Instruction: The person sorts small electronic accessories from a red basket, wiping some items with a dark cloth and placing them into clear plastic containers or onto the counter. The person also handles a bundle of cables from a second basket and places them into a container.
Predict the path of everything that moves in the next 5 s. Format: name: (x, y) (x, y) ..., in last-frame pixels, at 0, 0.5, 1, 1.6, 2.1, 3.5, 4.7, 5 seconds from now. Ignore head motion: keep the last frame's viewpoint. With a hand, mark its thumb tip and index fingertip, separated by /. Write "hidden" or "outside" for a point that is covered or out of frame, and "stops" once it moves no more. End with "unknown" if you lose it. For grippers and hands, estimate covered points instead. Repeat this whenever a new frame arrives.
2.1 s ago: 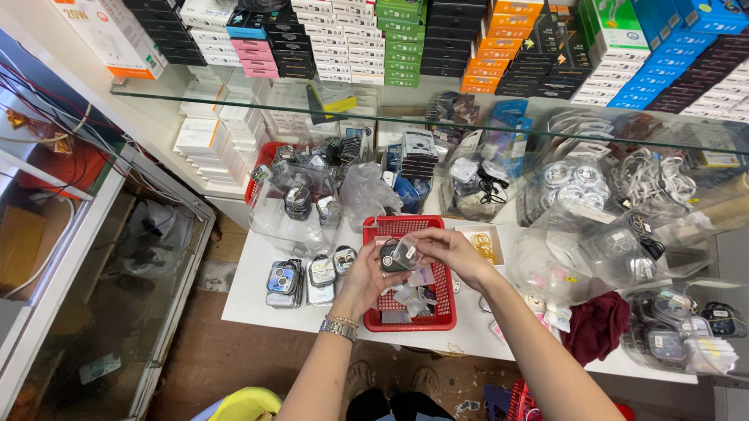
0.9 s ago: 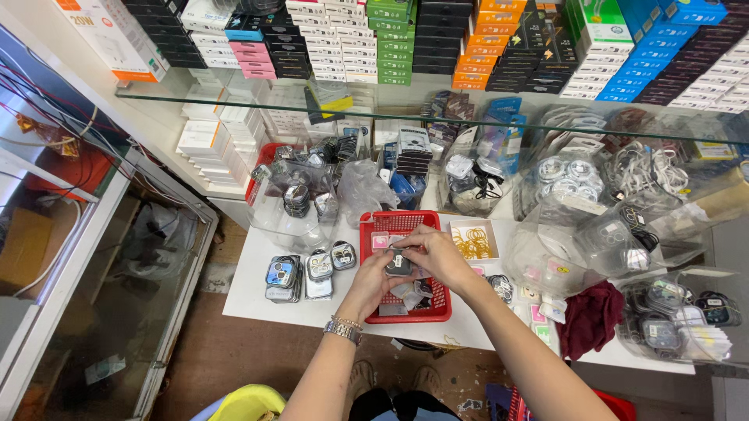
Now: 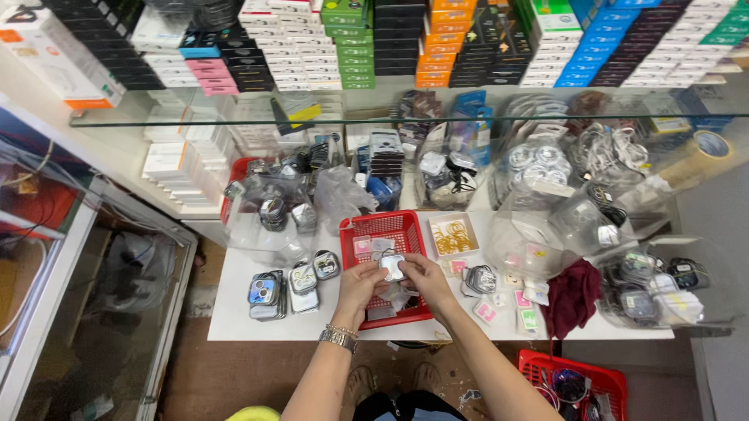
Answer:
dark square lens protector pack: (392, 268) (417, 264) (373, 256) (362, 263) (365, 263) (382, 270) hidden hidden
stack of dark-rimmed lens protector packs: (325, 265) (325, 265) (325, 265) (325, 265) (325, 265) (325, 265) (309, 248) (303, 259)
stack of pale lens protector packs: (303, 277) (303, 277) (303, 277) (303, 277) (303, 277) (303, 277) (284, 268) (282, 269)
left hand: (386, 270)/(385, 263) (411, 265)/(409, 257) (341, 269)/(337, 262) (323, 274)/(328, 268) (354, 264)/(355, 256) (299, 287)/(303, 283) (303, 278)/(310, 280) (303, 286)/(307, 283)
right hand: (403, 266)/(400, 260) (426, 269)/(434, 242) (386, 261)/(388, 240) (377, 267)/(378, 239) (378, 264)/(383, 233) (382, 270)/(380, 251) (334, 259)/(315, 231) (327, 275)/(306, 238)

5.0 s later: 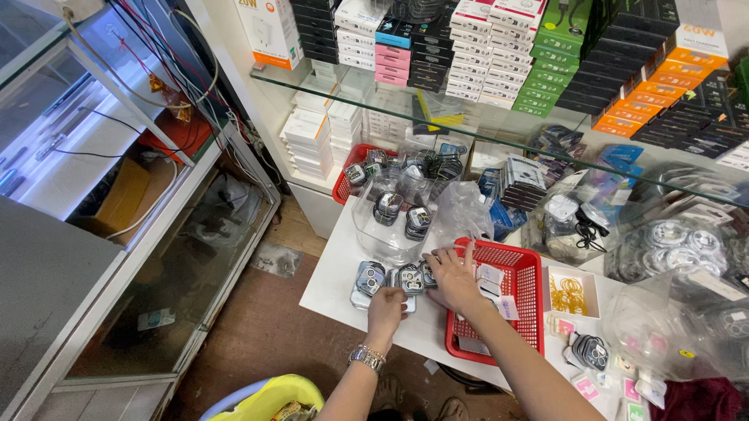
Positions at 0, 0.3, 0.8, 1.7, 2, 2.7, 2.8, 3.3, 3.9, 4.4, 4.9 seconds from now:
stack of dark-rimmed lens protector packs: (428, 275) (407, 279) (438, 279) (457, 278) (471, 279) (476, 282) (473, 279) (413, 284) (433, 277) stops
grey lens protector pack: hidden (491, 320) (491, 320) (491, 320) (491, 320) (491, 320) (491, 320) (491, 320) (487, 317) (513, 319) (588, 370)
stack of black lens protector packs: (590, 352) (590, 352) (590, 352) (590, 352) (590, 352) (590, 352) (590, 352) (590, 352) (590, 352) (590, 352) (594, 367)
left hand: (400, 293)/(402, 292) (402, 298)/(401, 295) (425, 278)/(425, 265) (453, 280)/(449, 258) (464, 279)/(458, 257) (463, 272)/(462, 268) (460, 274)/(455, 270) (392, 275)/(382, 267) (434, 280)/(436, 279) (475, 303)/(476, 302) (572, 361)/(562, 351)
right hand: (431, 295)/(424, 251) (413, 300)/(411, 261) (433, 302)/(430, 262) (469, 301)/(459, 259) (476, 301)/(469, 259) (466, 304)/(460, 263) (462, 300)/(458, 260) (413, 290)/(420, 271) (483, 313)/(500, 299) (516, 321)/(518, 312) (582, 377)/(589, 375)

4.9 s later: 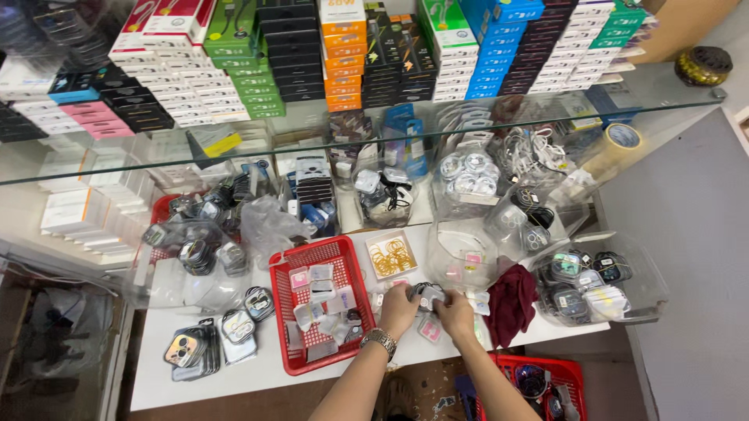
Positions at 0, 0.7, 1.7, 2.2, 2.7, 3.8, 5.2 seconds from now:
stack of black lens protector packs: (426, 294) (412, 274) (309, 285) (309, 267) (292, 253) (267, 297) (324, 296)
left hand: (419, 295)/(412, 291) (405, 283)/(393, 268) (325, 270)/(335, 262) (311, 265)/(317, 260) (294, 255)/(301, 252) (287, 274)/(296, 267) (328, 281)/(330, 266)
right hand: (436, 301)/(443, 296) (417, 279)/(412, 264) (321, 277)/(316, 257) (382, 258)/(383, 250) (388, 257)/(391, 252) (325, 225)/(304, 241) (358, 244)/(341, 250)

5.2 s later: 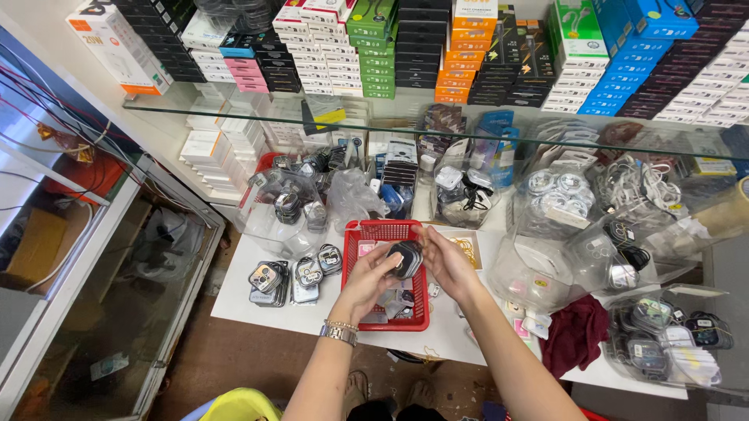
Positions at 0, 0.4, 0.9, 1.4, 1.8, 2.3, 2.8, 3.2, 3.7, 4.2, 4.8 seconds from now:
stack of black lens protector packs: (404, 258) (396, 269) (378, 281) (375, 274) (400, 268) (389, 261) (372, 270) (371, 279) (362, 283) (376, 275) (383, 270)
dark lens protector pack with white label: hidden (401, 257) (423, 258) (419, 262) (401, 267) (389, 261) hidden hidden hidden hidden hidden
clear lens protector pack with black rings: hidden hidden hidden hidden hidden hidden (402, 283) (402, 283) (391, 279) (388, 272) (390, 252)
left hand: (398, 256)/(401, 244) (392, 255)/(396, 250) (370, 270)/(376, 269) (378, 280)/(356, 268) (387, 255)/(404, 251) (374, 256)/(390, 248) (359, 261)/(373, 252) (356, 271)/(370, 262) (346, 274)/(360, 268) (384, 270)/(379, 261) (380, 258)/(380, 255)
right hand: (433, 231)/(414, 233) (409, 261)/(411, 258) (432, 259)/(436, 254) (431, 263)/(430, 257) (410, 264)/(414, 248) (384, 272)/(391, 247) (437, 291)/(453, 275) (412, 298)/(415, 296) (410, 295)/(407, 290) (396, 290)/(399, 274) (381, 287)/(385, 271)

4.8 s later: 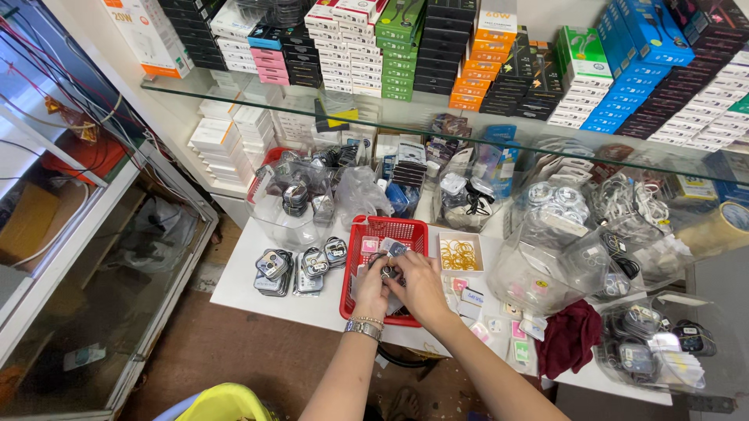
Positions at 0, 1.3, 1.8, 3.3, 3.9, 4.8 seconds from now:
stack of black lens protector packs: (387, 268) (372, 253) (373, 257) (384, 259) (387, 264) (388, 265)
clear lens protector pack with black rings: (396, 250) (387, 239) (386, 241) (387, 258) (387, 264) (388, 265)
right hand: (388, 282)/(392, 267) (380, 262)/(384, 259) (385, 265)/(392, 260) (402, 252)/(408, 252) (399, 256)/(395, 252) (459, 289)/(462, 287)

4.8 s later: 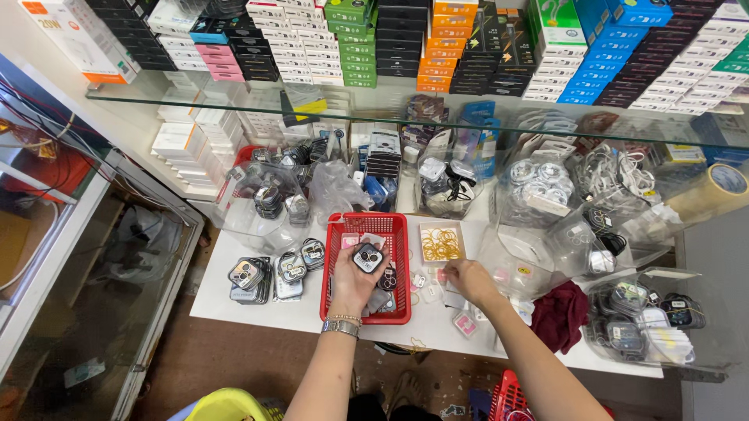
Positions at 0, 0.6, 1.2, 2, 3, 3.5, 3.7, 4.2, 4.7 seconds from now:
stack of black lens protector packs: (367, 258) (369, 253) (373, 244) (378, 235) (388, 238) (398, 242) (397, 242) (392, 246) (390, 247)
left hand: (353, 246)/(368, 242) (346, 243)/(371, 234) (366, 239)/(375, 228) (372, 242)/(369, 233) (382, 244)/(375, 222) (382, 247)/(383, 230) (380, 247)/(383, 226) (389, 247)/(383, 229) (390, 245)/(382, 231)
right hand: (444, 275)/(448, 272) (419, 270)/(435, 247) (370, 263)/(371, 229) (386, 235)/(383, 231) (400, 238)/(396, 230) (392, 261)/(398, 227) (394, 260)/(397, 227) (405, 236)/(406, 217) (407, 237)/(406, 220)

